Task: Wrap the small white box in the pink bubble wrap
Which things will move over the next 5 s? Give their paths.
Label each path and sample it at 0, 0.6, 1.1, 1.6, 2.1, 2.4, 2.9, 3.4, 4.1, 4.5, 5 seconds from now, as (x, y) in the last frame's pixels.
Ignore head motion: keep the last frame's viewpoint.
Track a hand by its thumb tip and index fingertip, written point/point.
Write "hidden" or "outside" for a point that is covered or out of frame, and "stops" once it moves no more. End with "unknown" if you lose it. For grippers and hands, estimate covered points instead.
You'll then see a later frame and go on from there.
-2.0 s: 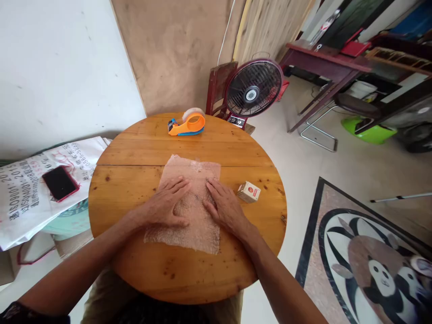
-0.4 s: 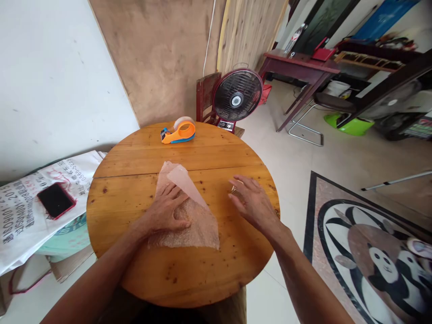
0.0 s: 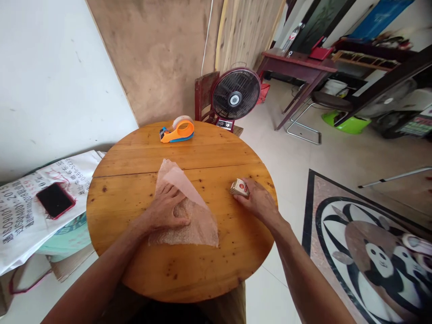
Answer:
small white box with red logo: (240, 188) (183, 226) (188, 194) (185, 197) (185, 197) (185, 197) (185, 197) (185, 197) (188, 204) (189, 204) (184, 206)
pink bubble wrap sheet: (184, 209) (180, 205) (184, 206) (183, 207) (183, 207) (182, 207) (185, 208) (185, 196) (184, 192) (183, 192) (180, 188)
left hand: (188, 222)/(189, 198) (186, 215)/(187, 197) (189, 220)/(184, 180) (170, 207)/(180, 179) (170, 207)/(179, 180) (165, 207)/(178, 182) (171, 238)/(180, 225) (176, 202)/(178, 204) (180, 201)/(180, 200) (180, 200)/(181, 198) (180, 199)/(182, 194)
right hand: (238, 194)/(240, 181) (185, 240)/(180, 222) (190, 203)/(184, 190) (191, 205)/(183, 189) (190, 209)/(185, 185) (194, 209)/(191, 188) (203, 195)/(200, 173) (196, 215)/(194, 190) (195, 196)/(201, 199) (200, 196)/(194, 189) (188, 207)/(187, 206)

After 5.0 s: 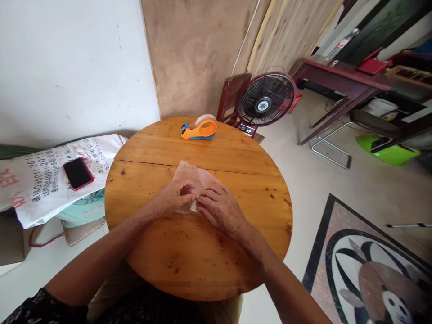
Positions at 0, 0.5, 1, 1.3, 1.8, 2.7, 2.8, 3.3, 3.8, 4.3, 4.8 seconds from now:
pink bubble wrap sheet: (194, 186) (190, 187) (193, 187) (196, 188) (202, 186) (206, 193) (206, 193) (207, 194) (206, 191) stops
left hand: (192, 196)/(194, 192) (176, 198)/(168, 191) (186, 200)/(182, 196) (193, 200)/(193, 199) (195, 215)/(198, 215) (202, 206)/(200, 211) (201, 206)/(201, 210) (203, 207)/(202, 211) (202, 209)/(202, 211) (200, 205)/(208, 201) (201, 209)/(200, 209)
right hand: (199, 207)/(198, 205) (196, 211)/(196, 206) (197, 213)/(194, 206) (196, 208)/(190, 196) (200, 210)/(194, 189) (217, 204)/(219, 194) (218, 202)/(219, 194) (216, 198)/(215, 197) (212, 194)/(213, 191) (213, 200)/(213, 190) (210, 214)/(212, 192)

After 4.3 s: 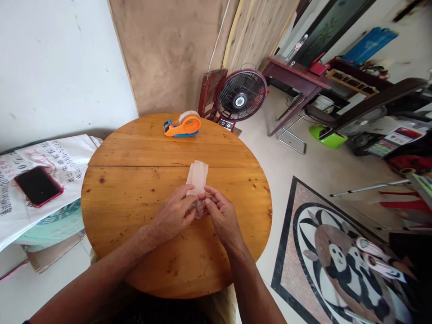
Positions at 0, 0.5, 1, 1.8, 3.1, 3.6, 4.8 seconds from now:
pink bubble wrap sheet: (198, 188) (198, 188) (197, 188) (198, 190) (197, 189) (196, 188) (190, 209)
left hand: (193, 205)/(200, 200) (194, 208)/(193, 209) (193, 205)/(191, 209) (189, 207)/(195, 206) (191, 209)/(201, 204) (193, 208)/(201, 202) (185, 207)/(190, 196)
right hand: (205, 198)/(203, 188) (203, 212)/(204, 190) (204, 207)/(203, 184) (211, 181)/(202, 184) (197, 174)/(203, 175) (196, 173)/(202, 174) (199, 216)/(192, 214)

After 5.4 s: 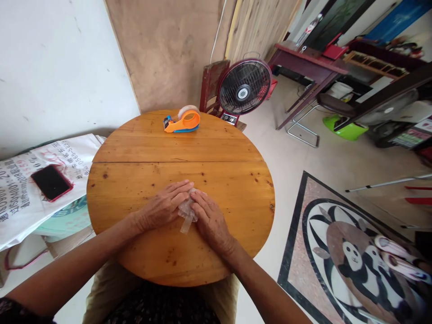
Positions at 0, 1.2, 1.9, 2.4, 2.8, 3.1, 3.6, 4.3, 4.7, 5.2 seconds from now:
pink bubble wrap sheet: (187, 211) (197, 185) (195, 189) (196, 190) (196, 190) (196, 189) (195, 189) stops
left hand: (182, 204)/(191, 199) (198, 184)/(201, 175) (196, 186)/(198, 181) (196, 188)/(198, 181) (196, 187)/(197, 182) (196, 184)/(197, 182) (195, 180)/(197, 184) (192, 178)/(195, 183) stops
right hand: (197, 212)/(185, 207) (197, 185)/(194, 175) (196, 186)/(195, 178) (203, 178)/(199, 176) (201, 178)/(195, 180) (200, 181)/(194, 183) (199, 184)/(194, 181) (196, 190)/(194, 183) stops

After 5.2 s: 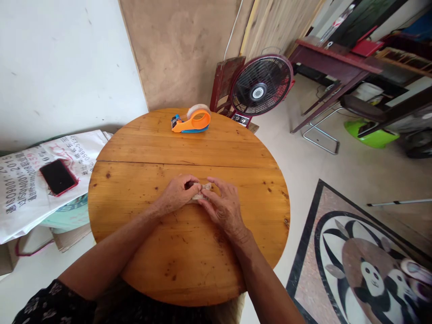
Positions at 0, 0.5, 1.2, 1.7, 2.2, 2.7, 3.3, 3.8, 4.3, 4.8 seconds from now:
left hand: (199, 186)/(201, 186) (199, 187)/(201, 185) (197, 187)/(199, 182) (198, 187)/(199, 176) stops
right hand: (201, 197)/(200, 191) (200, 198)/(199, 192) (202, 198)/(205, 188) (205, 197)/(208, 184) (207, 192)/(207, 177) (210, 177)/(206, 179) (204, 184)/(200, 188) (205, 194)/(199, 189) (205, 198)/(199, 190) (205, 200)/(201, 188)

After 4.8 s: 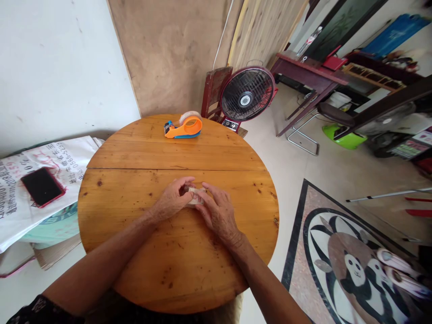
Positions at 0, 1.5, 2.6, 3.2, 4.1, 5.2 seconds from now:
left hand: (192, 192)/(194, 179) (193, 191)/(196, 180) (194, 192)/(195, 188) (192, 192)/(194, 183) (186, 184)/(185, 176) (188, 193)/(189, 191)
right hand: (199, 203)/(195, 192) (201, 199)/(194, 192) (204, 201)/(194, 193) (213, 202)/(209, 191) (216, 204)/(213, 193) (205, 186)/(202, 174)

